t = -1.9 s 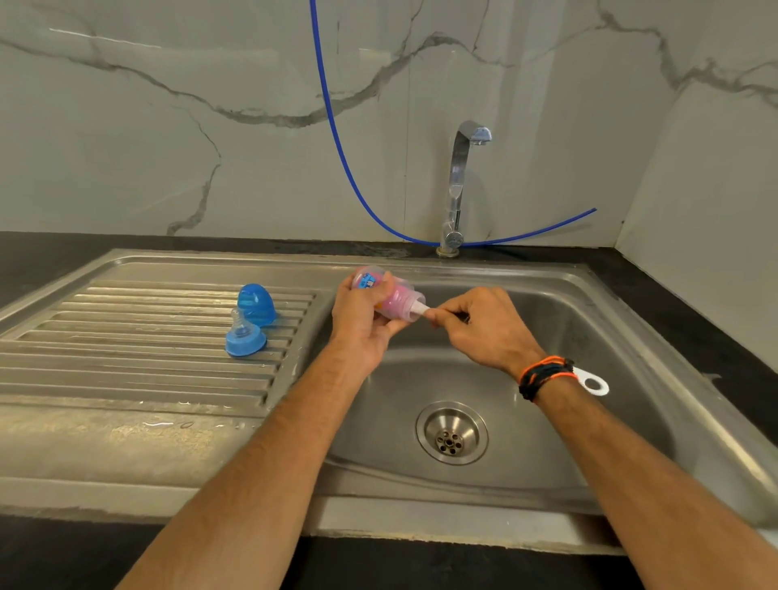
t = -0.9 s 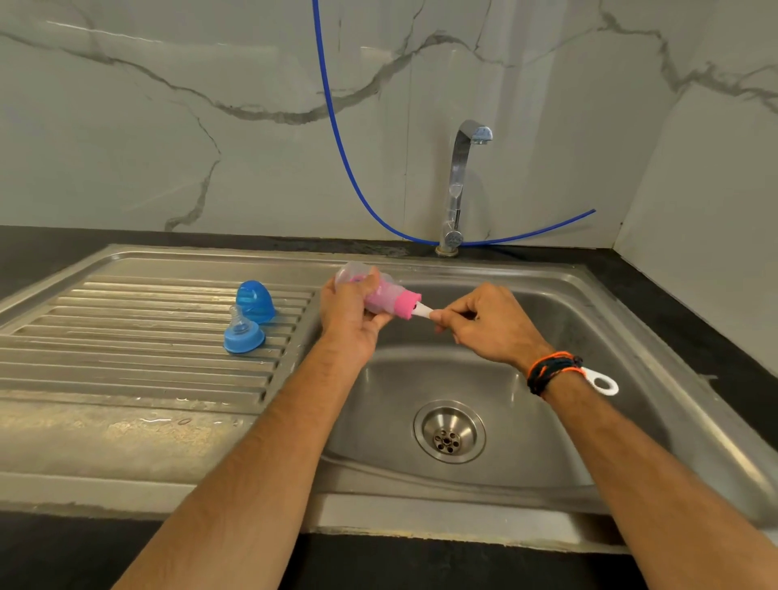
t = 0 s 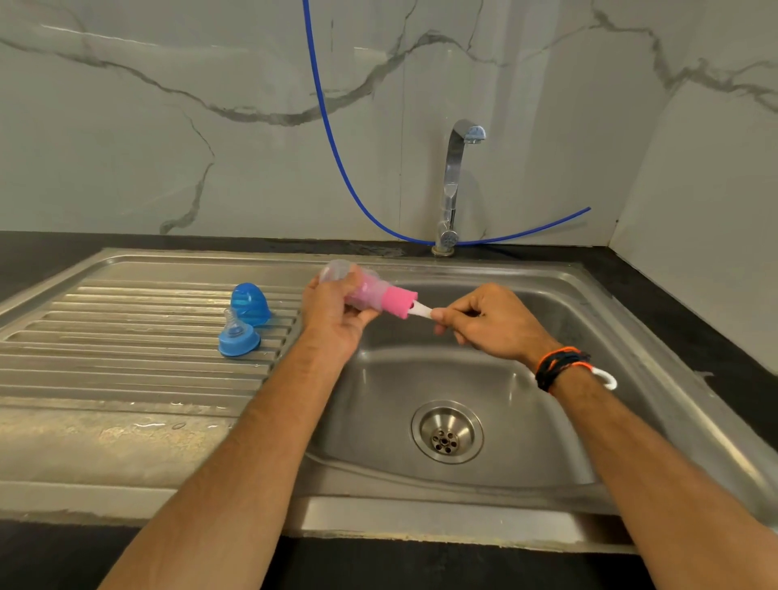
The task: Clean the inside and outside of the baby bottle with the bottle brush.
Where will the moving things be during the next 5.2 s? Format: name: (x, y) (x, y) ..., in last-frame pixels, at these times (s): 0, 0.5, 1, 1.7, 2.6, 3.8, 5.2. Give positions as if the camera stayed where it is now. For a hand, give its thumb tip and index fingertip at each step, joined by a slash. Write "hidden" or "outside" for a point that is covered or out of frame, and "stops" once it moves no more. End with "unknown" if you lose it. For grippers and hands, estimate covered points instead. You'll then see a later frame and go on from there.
clear baby bottle: (356, 285) (351, 283) (326, 282) (356, 280) (383, 292) (355, 283) (357, 299)
pink sponge bottle brush with white handle: (421, 310) (435, 310) (471, 303) (449, 298) (434, 290) (449, 291) (438, 300)
left hand: (368, 275)/(349, 270) (362, 271)/(338, 270) (326, 262)/(308, 270) (353, 269)/(359, 275) (376, 279)/(394, 268) (343, 270)/(372, 277) (347, 268)/(369, 276)
right hand: (431, 309)/(433, 331) (448, 311)/(448, 325) (479, 304)/(485, 322) (459, 307)/(454, 290) (444, 301)/(440, 283) (459, 299)/(454, 282) (449, 308)/(444, 293)

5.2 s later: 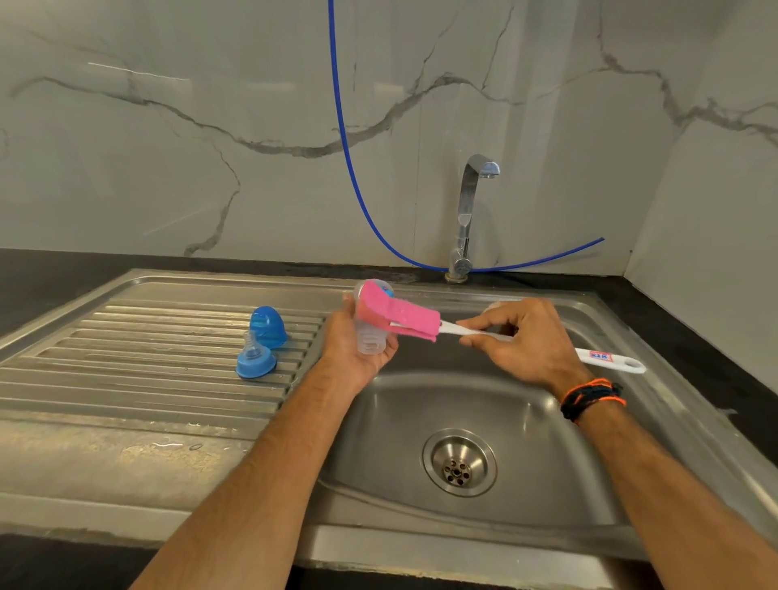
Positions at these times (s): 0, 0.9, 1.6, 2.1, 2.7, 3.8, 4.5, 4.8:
clear baby bottle: (372, 325) (381, 322) (376, 319) (382, 323) (381, 319) (374, 322) (358, 314) (373, 303)
pink sponge bottle brush with white handle: (452, 328) (452, 307) (456, 314) (447, 319) (456, 311) (452, 317) (449, 323) (434, 327)
left hand: (364, 294)/(384, 302) (367, 314)/(404, 319) (366, 312)/(403, 316) (379, 299)/(405, 313) (369, 312)/(401, 321) (368, 290)/(398, 316) (353, 308)/(381, 317) (361, 309)/(391, 320)
right hand: (463, 336)/(458, 321) (459, 319)/(458, 301) (465, 324)/(463, 305) (457, 329)/(453, 310) (466, 317)/(464, 299) (462, 326)/(461, 308) (459, 330)/(455, 311) (447, 336)/(441, 316)

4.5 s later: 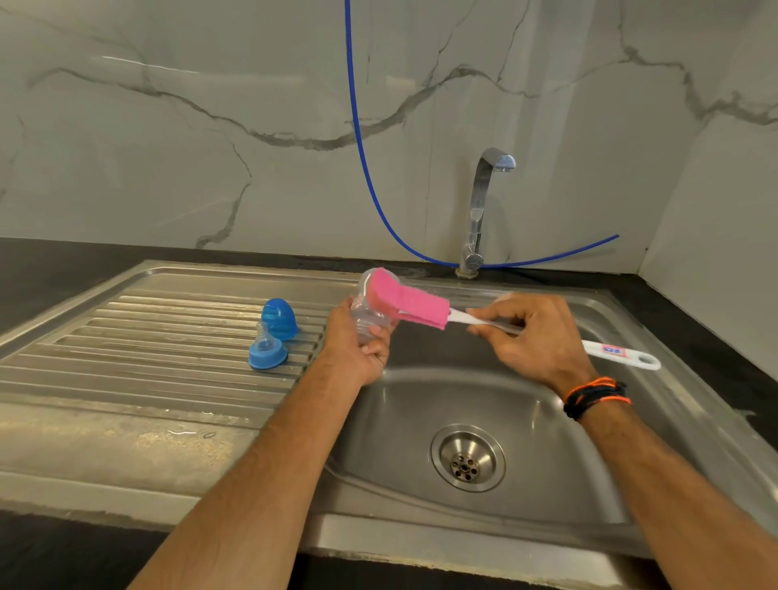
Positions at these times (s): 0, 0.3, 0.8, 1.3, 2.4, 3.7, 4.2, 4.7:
clear baby bottle: (370, 308) (384, 297) (393, 313) (393, 304) (405, 305) (392, 294) (387, 299) (422, 326)
pink sponge bottle brush with white handle: (461, 317) (446, 322) (454, 309) (449, 312) (484, 293) (464, 303) (457, 304) (464, 311)
left hand: (365, 302)/(392, 311) (372, 302)/(402, 314) (377, 284)/(412, 311) (392, 302)/(418, 315) (397, 298)/(419, 307) (424, 299)/(385, 273) (417, 311)/(383, 287) (461, 352)/(425, 321)
right hand: (471, 325)/(467, 305) (459, 331)/(453, 310) (468, 318)/(463, 322) (462, 315)/(456, 337) (497, 305)/(493, 293) (475, 310)/(468, 316) (470, 311)/(464, 329) (476, 317)/(468, 319)

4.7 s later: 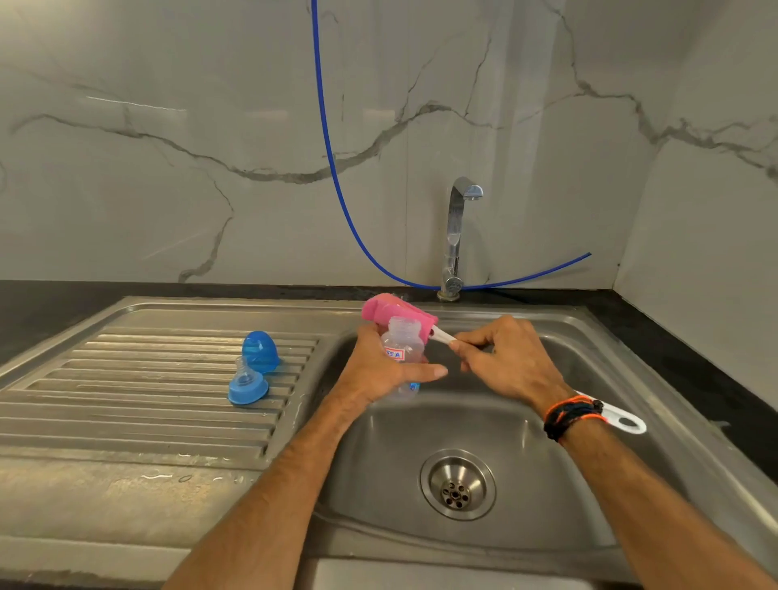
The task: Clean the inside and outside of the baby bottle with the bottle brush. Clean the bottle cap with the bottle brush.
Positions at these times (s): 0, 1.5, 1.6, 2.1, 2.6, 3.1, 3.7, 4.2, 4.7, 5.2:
clear baby bottle: (402, 353) (376, 359) (392, 369) (392, 357) (400, 349) (382, 355) (394, 402) (387, 420) stops
pink sponge bottle brush with white handle: (442, 336) (462, 342) (445, 340) (466, 338) (449, 336) (476, 342) (479, 344) (464, 353) (449, 360) (420, 372)
left hand: (441, 378)/(406, 347) (411, 371)/(394, 355) (425, 377)/(407, 352) (422, 381)/(395, 358) (422, 375)/(383, 351) (411, 380)/(382, 361) (401, 417)/(382, 377) (406, 434)/(384, 381) (306, 340)/(295, 306) (276, 352)/(266, 325)
right hand: (454, 342)/(447, 344) (470, 340)/(468, 336) (456, 341)/(452, 337) (475, 337)/(473, 335) (459, 337)/(457, 335) (483, 342)/(484, 341) (485, 341)/(488, 353) (472, 350)/(474, 358) (454, 356)/(459, 366) (428, 369)/(432, 379)

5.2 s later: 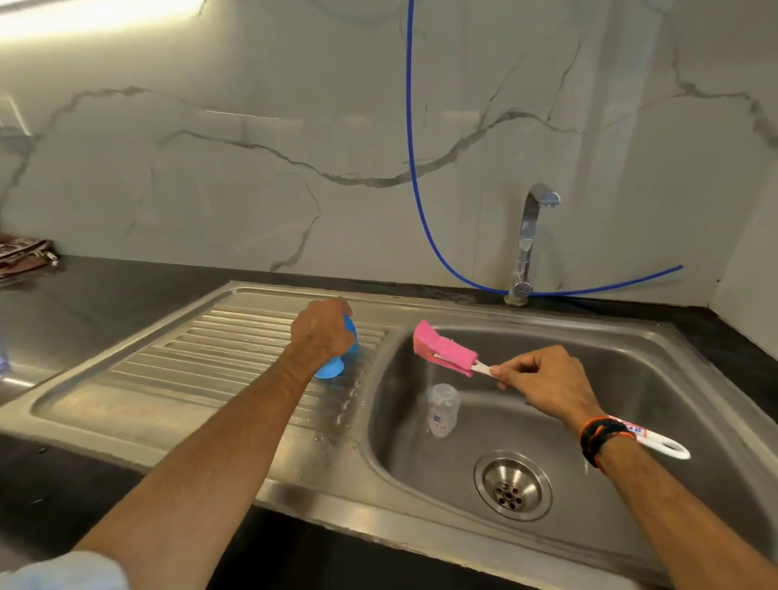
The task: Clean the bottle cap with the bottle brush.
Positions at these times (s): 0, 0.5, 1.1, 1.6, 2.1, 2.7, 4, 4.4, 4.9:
pink sponge bottle brush with white handle: (483, 369) (514, 345) (512, 348) (505, 353) (503, 353) (515, 346) (508, 356) (509, 347) (503, 351)
blue dome bottle cap: (349, 332) (432, 317) (446, 327) (452, 324) (449, 326) (439, 332) (449, 331) (435, 321) (447, 328)
left hand: (352, 337)/(344, 313) (425, 315)/(427, 313) (443, 326)/(446, 307) (454, 322)/(452, 309) (451, 321)/(445, 311) (448, 321)/(438, 319) (451, 329)/(444, 316) (440, 317)/(430, 307) (452, 325)/(442, 313)
right hand: (491, 367)/(494, 377) (524, 338)/(523, 353) (522, 341)/(525, 352) (511, 346)/(514, 361) (511, 347)/(514, 362) (517, 342)/(526, 336) (517, 363)/(516, 366) (521, 349)/(517, 364) (511, 357)/(506, 365)

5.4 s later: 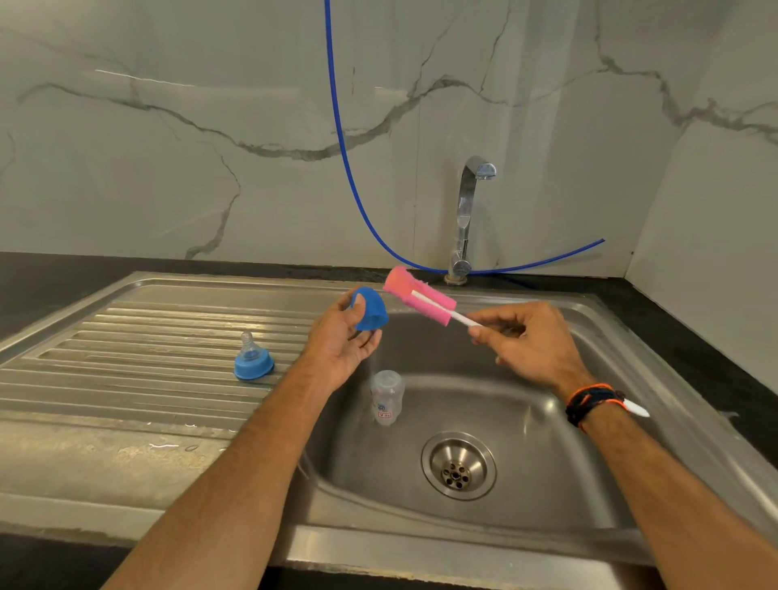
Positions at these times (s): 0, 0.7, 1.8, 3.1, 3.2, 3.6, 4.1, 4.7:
pink sponge bottle brush with white handle: (463, 320) (447, 315) (443, 327) (450, 314) (446, 314) (448, 326) (445, 320) (443, 320)
blue dome bottle cap: (370, 309) (395, 308) (370, 316) (376, 310) (373, 312) stops
left hand: (367, 300)/(364, 293) (391, 302)/(388, 290) (365, 290)/(376, 294) (361, 301)/(393, 307) (351, 294)/(391, 303) (360, 297)/(378, 301) (362, 314)/(384, 311) (352, 300)/(383, 306)
right hand: (470, 329)/(465, 319) (456, 328)/(452, 311) (454, 339)/(448, 321) (461, 324)/(457, 307) (458, 326)/(453, 308) (457, 336)/(452, 317) stops

